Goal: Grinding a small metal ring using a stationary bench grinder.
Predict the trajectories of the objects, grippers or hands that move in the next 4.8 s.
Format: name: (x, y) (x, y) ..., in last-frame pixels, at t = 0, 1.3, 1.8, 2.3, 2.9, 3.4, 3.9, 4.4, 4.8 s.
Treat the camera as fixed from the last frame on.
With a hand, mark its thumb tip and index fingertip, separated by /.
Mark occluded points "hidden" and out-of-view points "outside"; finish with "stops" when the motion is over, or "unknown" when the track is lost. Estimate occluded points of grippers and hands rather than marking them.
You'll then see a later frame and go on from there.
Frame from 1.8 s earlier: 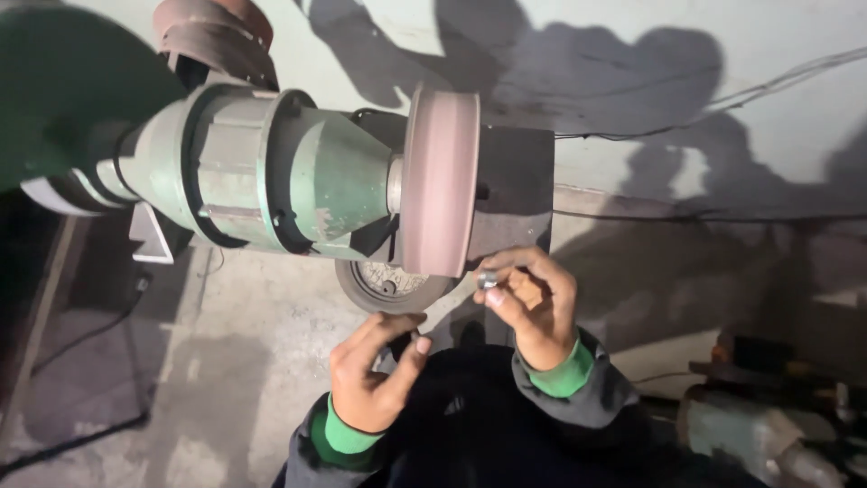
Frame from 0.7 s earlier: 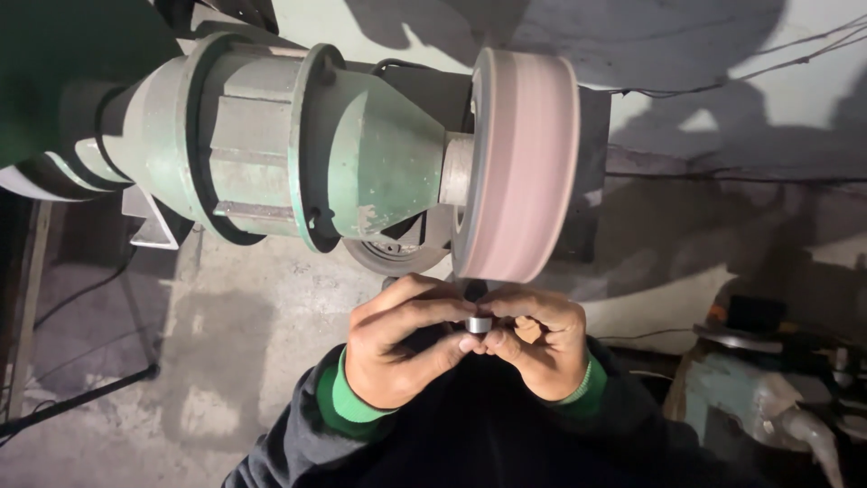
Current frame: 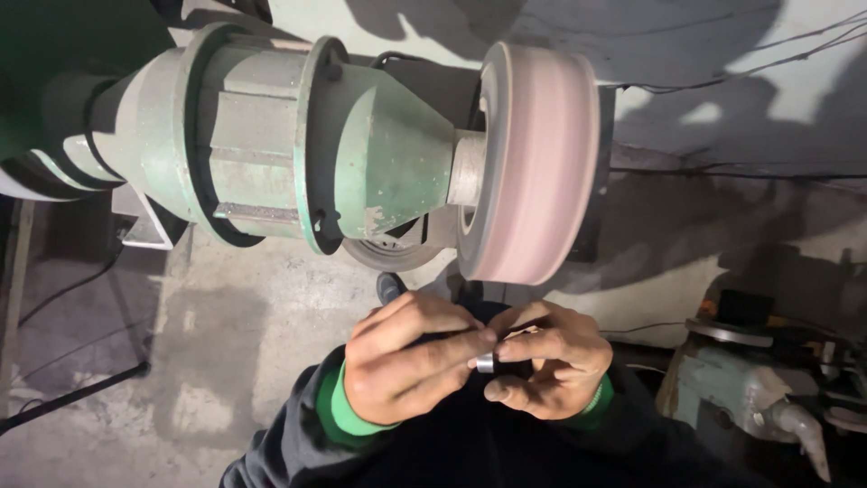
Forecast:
small shiny metal ring: (485, 362) (479, 324) (492, 309) (496, 304) (498, 303) (497, 297) (499, 293) (494, 310) (490, 341)
left hand: (470, 360)/(481, 336) (474, 348)/(472, 313) (486, 330)/(485, 300) (494, 323)/(486, 297) (494, 316)/(490, 301) (491, 313)/(489, 297) (491, 310)/(494, 298) (490, 330)/(489, 308) (482, 345)/(484, 315)
right hand: (486, 382)/(501, 346) (487, 342)/(485, 325) (498, 328)/(497, 312) (506, 319)/(500, 306) (504, 318)/(501, 304) (505, 313)/(504, 295) (507, 306)/(501, 292) (499, 329)/(493, 315) (491, 355)/(483, 341)

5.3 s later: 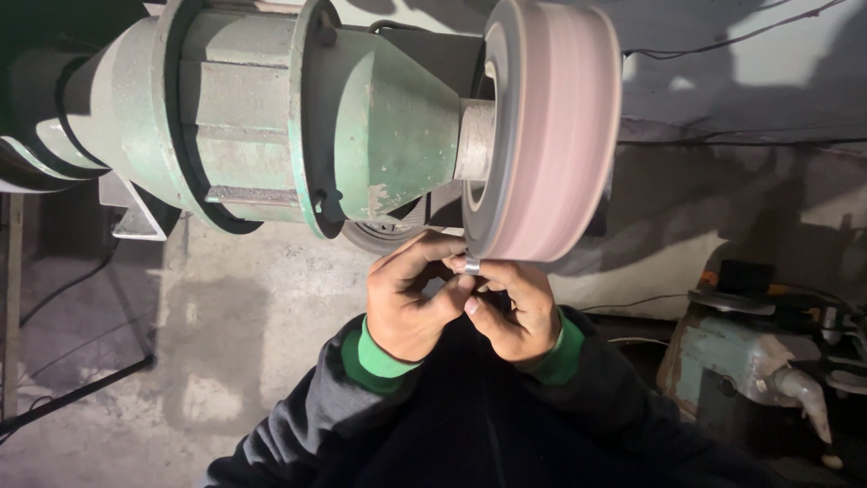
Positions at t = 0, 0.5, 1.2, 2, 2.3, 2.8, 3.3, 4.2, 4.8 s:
small shiny metal ring: (473, 264) (473, 257) (475, 260) hidden hidden hidden hidden (476, 288) (479, 310)
left hand: (466, 280)/(464, 249) (467, 273)/(463, 252) (473, 270)/(468, 256) (478, 267)/(473, 256) (479, 266)/(474, 257) (477, 271)/(474, 258) (479, 269)/(473, 259) (476, 307)/(474, 267) (463, 325)/(467, 287)
right hand: (474, 297)/(469, 262) (469, 295)/(471, 253) (472, 302)/(469, 255) (483, 273)/(466, 255) (482, 266)/(467, 250) (485, 264)/(472, 251) (486, 264)/(477, 248) (500, 318)/(473, 291) (486, 321)/(472, 314)

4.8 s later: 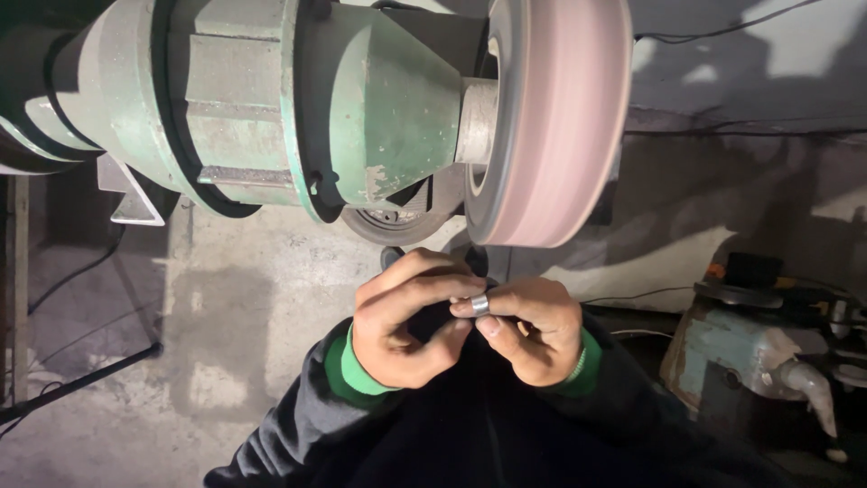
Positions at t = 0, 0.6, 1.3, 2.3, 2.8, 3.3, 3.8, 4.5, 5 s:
small shiny metal ring: (480, 305) (477, 310) (480, 263) (483, 252) (484, 250) (484, 252) (478, 253) hidden hidden
left hand: (462, 320)/(467, 281) (474, 320)/(469, 288) (479, 284)/(467, 257) (484, 262)/(476, 241) (485, 259)/(474, 250) (486, 262)/(476, 251) (483, 267)/(476, 235) (488, 261)/(481, 248) (486, 258)/(481, 255)
right hand: (486, 316)/(472, 309) (494, 331)/(465, 311) (493, 304)/(472, 265) (484, 298)/(476, 242) (484, 299)/(480, 266) (492, 308)/(473, 245) (487, 294)/(474, 253) (482, 291)/(477, 274) (492, 255)/(470, 244)

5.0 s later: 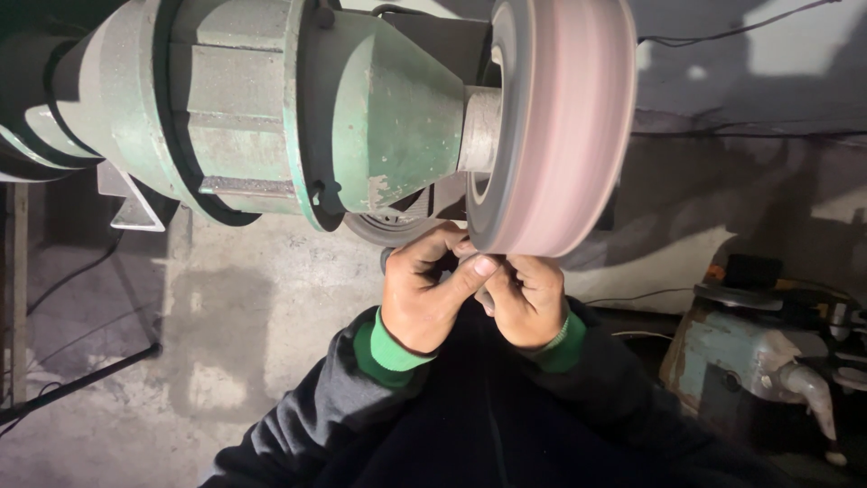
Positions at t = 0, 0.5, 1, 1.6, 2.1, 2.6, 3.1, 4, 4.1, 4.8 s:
small shiny metal ring: hidden hidden (487, 251) (485, 314) (486, 317) (475, 286) (481, 260) (480, 257) (480, 257) (473, 254)
left hand: (486, 261)/(481, 258) (489, 266)/(488, 259) (488, 275)/(497, 271) (481, 330)/(484, 291) (465, 333)/(481, 296) (471, 306)/(469, 265) (474, 277)/(477, 253) (478, 270)/(478, 258) stops
right hand: (492, 258)/(470, 247) (491, 263)/(477, 246) (491, 264)/(483, 251) (477, 315)/(479, 311) (493, 330)/(476, 322) (490, 302)/(469, 289) (487, 284)/(473, 261) (479, 294)/(473, 249) (479, 293)/(472, 244) (479, 266)/(462, 247)

